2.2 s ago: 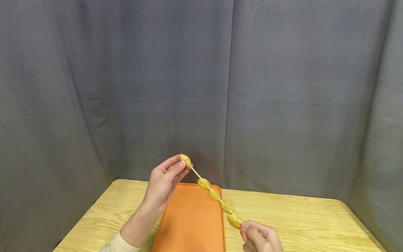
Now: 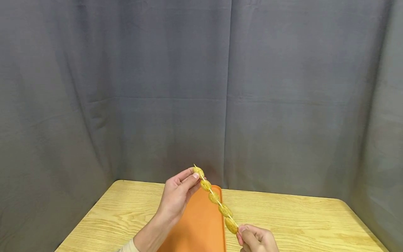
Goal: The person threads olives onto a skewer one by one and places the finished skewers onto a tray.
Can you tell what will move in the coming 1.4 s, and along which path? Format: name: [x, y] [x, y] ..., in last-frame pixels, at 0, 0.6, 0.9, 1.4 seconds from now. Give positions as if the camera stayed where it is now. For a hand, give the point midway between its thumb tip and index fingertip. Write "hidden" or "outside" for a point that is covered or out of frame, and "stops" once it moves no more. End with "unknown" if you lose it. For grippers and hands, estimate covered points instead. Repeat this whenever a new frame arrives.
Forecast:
right hand: [237, 231] [237, 230] [237, 230] [226, 232]

